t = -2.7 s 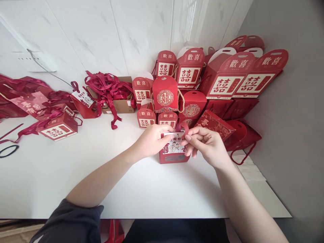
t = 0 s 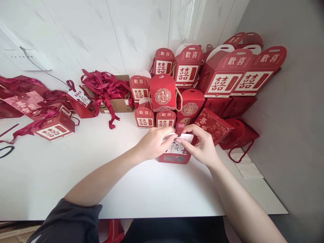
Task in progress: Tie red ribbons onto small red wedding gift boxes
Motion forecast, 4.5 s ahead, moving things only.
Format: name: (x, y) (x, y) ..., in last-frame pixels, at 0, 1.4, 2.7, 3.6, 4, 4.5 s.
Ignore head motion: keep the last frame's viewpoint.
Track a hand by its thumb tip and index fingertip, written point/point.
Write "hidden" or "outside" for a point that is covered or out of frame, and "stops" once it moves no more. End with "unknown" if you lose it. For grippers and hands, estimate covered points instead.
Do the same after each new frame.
red gift box with white cartoon card and loop handle: (175, 149) (175, 149) (173, 150) (173, 151) (174, 151) (172, 138)
left hand: (175, 136)/(169, 142) (174, 135)/(169, 141) (178, 141)/(176, 142) (180, 143)/(180, 137) (180, 140)/(179, 138) (162, 145)/(165, 136)
right hand: (178, 139)/(181, 135) (181, 136)/(182, 136) (177, 143)/(179, 140) (184, 139)/(177, 136) (185, 136)/(177, 128) (177, 139)/(172, 132)

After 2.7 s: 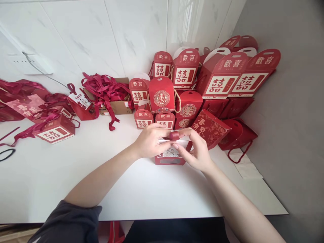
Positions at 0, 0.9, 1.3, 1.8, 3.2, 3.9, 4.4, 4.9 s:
red gift box with white cartoon card and loop handle: (171, 151) (171, 153) (172, 152) (171, 140) (137, 140) (38, 154) (12, 136) (13, 119)
left hand: (176, 142)/(175, 143) (178, 144)/(179, 138) (179, 141)/(177, 139) (161, 146)/(164, 137) (135, 145)/(134, 132) (58, 163)/(45, 162) (48, 148)/(13, 153) (79, 138)/(58, 132)
right hand: (176, 144)/(178, 141) (182, 140)/(176, 137) (183, 137)/(176, 130) (176, 140)/(172, 133) (161, 164)/(154, 157) (162, 162)/(160, 164) stops

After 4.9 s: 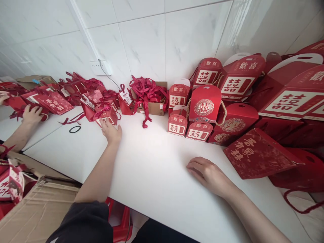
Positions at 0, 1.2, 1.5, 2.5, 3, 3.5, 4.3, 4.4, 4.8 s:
dark red satin ribbon: hidden (147, 109) (159, 90) (190, 137) (206, 101) (223, 64) stops
left hand: (121, 126)/(108, 118) (149, 115)/(148, 114) (161, 89)/(163, 85) (167, 131)/(166, 135) (143, 109)/(137, 114) (145, 103)/(146, 101) (160, 95)/(159, 97) (157, 96)/(156, 97) (152, 96)/(153, 93)
right hand: (192, 170)/(188, 170) (195, 162)/(192, 164) (194, 147)/(189, 146) (229, 128)/(238, 141) (219, 53)/(227, 43) (224, 163)/(213, 158) (248, 144)/(235, 141) (247, 139)/(237, 138) (265, 134)/(248, 131)

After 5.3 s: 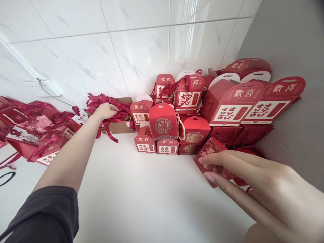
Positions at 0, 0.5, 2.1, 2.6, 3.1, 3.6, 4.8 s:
gold strap handle: hidden hidden hidden hidden (103, 100) (110, 102) hidden
left hand: (115, 113)/(118, 111) (127, 116)/(125, 116) (119, 112)/(118, 112) unknown

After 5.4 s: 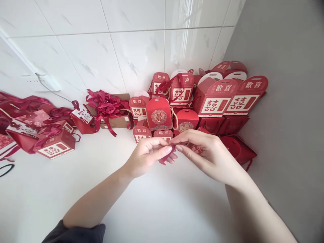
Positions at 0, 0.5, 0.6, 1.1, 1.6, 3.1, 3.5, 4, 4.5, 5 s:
red floral gift box with gold lettering: (204, 143) (204, 143) (204, 143) (204, 143) (204, 143) (213, 153) (207, 164) (164, 161) (164, 166) (164, 155)
red strap handle: (169, 153) (169, 149) (169, 149) (169, 147) (168, 149) (261, 134) (244, 128) (185, 179) (193, 196) (185, 156)
left hand: (173, 147)/(175, 152) (161, 145)/(171, 139) (161, 146)/(170, 139) (161, 145)/(172, 138) (162, 145)/(166, 141) (206, 147)/(218, 138) (197, 152)/(200, 156) (164, 144)/(163, 147) (160, 162)/(164, 165) (162, 153)/(159, 151)
right hand: (181, 146)/(173, 146) (168, 143)/(170, 148) (168, 143)/(169, 147) (170, 143)/(169, 145) (168, 145)/(168, 146) (280, 118)/(282, 116) (263, 127)/(265, 128) (186, 171)/(168, 154) (195, 190)/(174, 183) (186, 155)/(178, 143)

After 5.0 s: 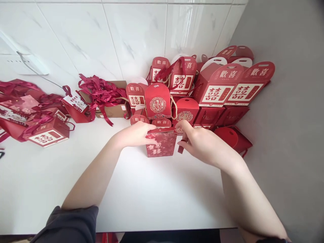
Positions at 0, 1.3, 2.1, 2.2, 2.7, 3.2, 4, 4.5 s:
red floral gift box with gold lettering: (161, 142) (170, 141) (170, 143) (169, 144) (166, 144) (165, 144) (164, 146) (164, 148)
red strap handle: (182, 144) (167, 127) (162, 123) (164, 121) (161, 123) (167, 122) (167, 127) (165, 126)
left hand: (159, 141)/(156, 140) (170, 138)/(168, 124) (168, 133)/(167, 121) (167, 130)/(169, 120) (166, 130)/(155, 134) (162, 128)/(163, 130) (163, 130)/(165, 134) (166, 136)/(163, 138)
right hand: (183, 143)/(176, 132) (175, 122)/(177, 124) (170, 122)/(170, 122) (172, 121)/(172, 120) (167, 125)/(166, 125) (168, 127)/(168, 127) (166, 135)/(169, 131) (169, 134)/(172, 131)

